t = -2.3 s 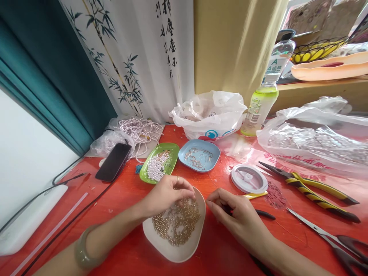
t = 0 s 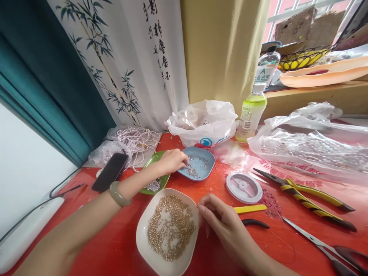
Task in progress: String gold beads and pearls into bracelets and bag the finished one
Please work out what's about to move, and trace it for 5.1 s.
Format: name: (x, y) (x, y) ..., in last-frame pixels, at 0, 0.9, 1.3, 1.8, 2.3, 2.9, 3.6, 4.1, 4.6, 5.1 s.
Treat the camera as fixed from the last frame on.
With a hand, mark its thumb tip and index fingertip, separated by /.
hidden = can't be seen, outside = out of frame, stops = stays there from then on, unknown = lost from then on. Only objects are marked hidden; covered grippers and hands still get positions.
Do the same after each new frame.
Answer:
left hand: (184, 166)/(187, 166) (184, 162)/(185, 163) (196, 191)/(192, 189) (199, 198)/(197, 196) (200, 199)/(199, 197) (200, 200)/(199, 199) (162, 158)/(163, 158) (164, 160)/(166, 160) (162, 153)/(163, 155) (184, 167)/(181, 169)
right hand: (199, 203)/(201, 216) (200, 204)/(204, 215) (204, 205)/(207, 218) (204, 207)/(208, 220) (203, 207)/(209, 222) (205, 206)/(208, 220) (204, 202)/(204, 213) (201, 205)/(202, 216) (201, 205)/(204, 217) (203, 204)/(205, 217)

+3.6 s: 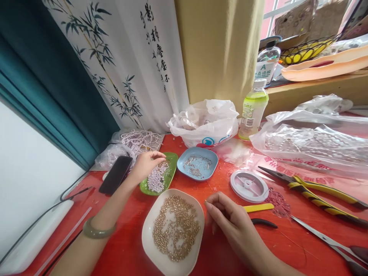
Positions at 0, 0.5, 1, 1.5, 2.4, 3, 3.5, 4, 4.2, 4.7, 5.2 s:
thin wire strung with beads: (205, 202) (204, 204) (203, 205) (204, 202) (206, 197) (206, 197) (206, 196) (203, 188) (204, 188) (204, 189) (206, 191)
left hand: (165, 159)/(166, 159) (166, 162)/(169, 162) (165, 154)/(165, 156) (186, 167)/(183, 170) (195, 180)/(190, 181) (196, 181)/(190, 183) (196, 182)/(191, 184) (195, 184)/(190, 186) (196, 185)/(191, 186) (198, 188)/(193, 188) (204, 187)/(203, 187)
right hand: (207, 202)/(208, 213) (204, 204)/(206, 216) (205, 205)/(208, 217) (206, 204)/(209, 216) (209, 202)/(212, 213) (209, 202)/(212, 214) (210, 201)/(212, 212) (211, 196)/(212, 206) (211, 196)/(212, 206) (212, 196)/(211, 206) (219, 192)/(216, 198)

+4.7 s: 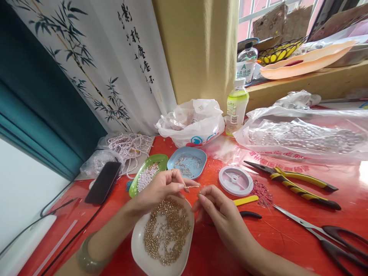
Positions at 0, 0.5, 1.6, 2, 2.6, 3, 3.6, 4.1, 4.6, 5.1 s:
thin wire strung with beads: (191, 188) (193, 190) (199, 194) (200, 194) (198, 192) stops
left hand: (185, 187)/(181, 188) (191, 186)/(190, 186) (199, 194)/(197, 196) (200, 196)/(200, 196) (198, 196)/(199, 196) (198, 196)/(199, 197) (197, 193)/(197, 194) stops
right hand: (199, 194)/(199, 204) (205, 189)/(203, 195) (203, 188)/(195, 185) (204, 187)/(197, 190) (206, 194)/(192, 188) (206, 198)/(196, 191) (207, 196)/(201, 195) (207, 194)/(205, 199) (207, 194)/(205, 198) (207, 194)/(208, 201)

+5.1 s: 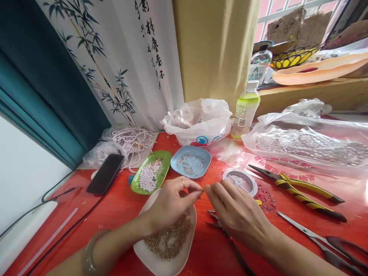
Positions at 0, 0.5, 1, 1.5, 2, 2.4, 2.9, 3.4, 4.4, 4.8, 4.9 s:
thin wire strung with beads: (204, 191) (203, 191) (203, 192) (202, 192) (202, 192) (201, 192) (203, 194) (204, 196) (203, 198) (202, 201) (202, 201)
left hand: (201, 192)/(202, 194) (201, 192)/(204, 195) (201, 193)/(202, 194) (196, 193)/(202, 195) (197, 194)/(203, 195) (197, 195)/(201, 197) (198, 195)/(201, 198) (197, 197)/(201, 204) (197, 197)/(200, 201) (203, 202)/(202, 204) (204, 202)/(202, 204)
right hand: (214, 195)/(212, 201) (214, 195)/(211, 200) (212, 194)/(208, 197) (211, 195)/(207, 199) (210, 195)/(205, 197) (209, 195)/(204, 198) (210, 193)/(207, 198) (214, 196)/(211, 204) (212, 196)/(210, 203) (208, 200)/(207, 206) (208, 200)/(206, 206)

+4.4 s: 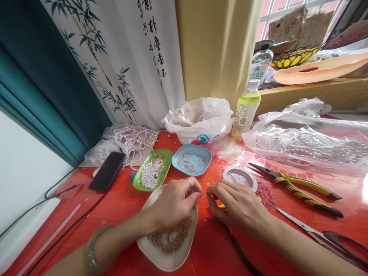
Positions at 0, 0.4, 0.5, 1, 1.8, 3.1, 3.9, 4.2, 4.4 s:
small black-handled pliers: (231, 234) (231, 234) (231, 234) (231, 234) (231, 234) (231, 234) (237, 226) (240, 224) (241, 222)
thin wire strung with beads: (205, 194) (204, 197) (204, 198) (202, 197) (204, 194) (201, 188) stops
left hand: (199, 193)/(202, 197) (205, 198)/(204, 200) (206, 198)/(204, 200) (201, 196)/(200, 200) (203, 197)/(199, 200) (198, 189)/(196, 193) (201, 189)/(197, 192) (200, 187)/(197, 191) (199, 186)/(198, 189)
right hand: (213, 192)/(212, 199) (210, 196)/(208, 202) (210, 196)/(208, 202) (209, 199)/(207, 205) (209, 188)/(206, 195) outside/(246, 254) unknown

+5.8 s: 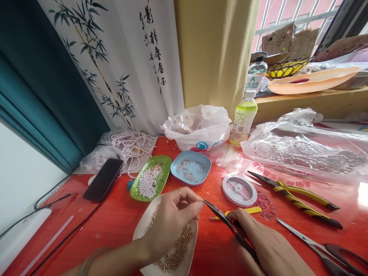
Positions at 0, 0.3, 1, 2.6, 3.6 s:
small black-handled pliers: hidden hidden (234, 228) (261, 231) (299, 192)
thin wire strung with beads: (204, 202) (204, 202) (205, 204) (199, 192) (215, 192)
left hand: (202, 201)/(201, 208) (202, 203)/(201, 210) (203, 205)/(202, 212) (198, 193)/(198, 190) (214, 194)/(214, 194)

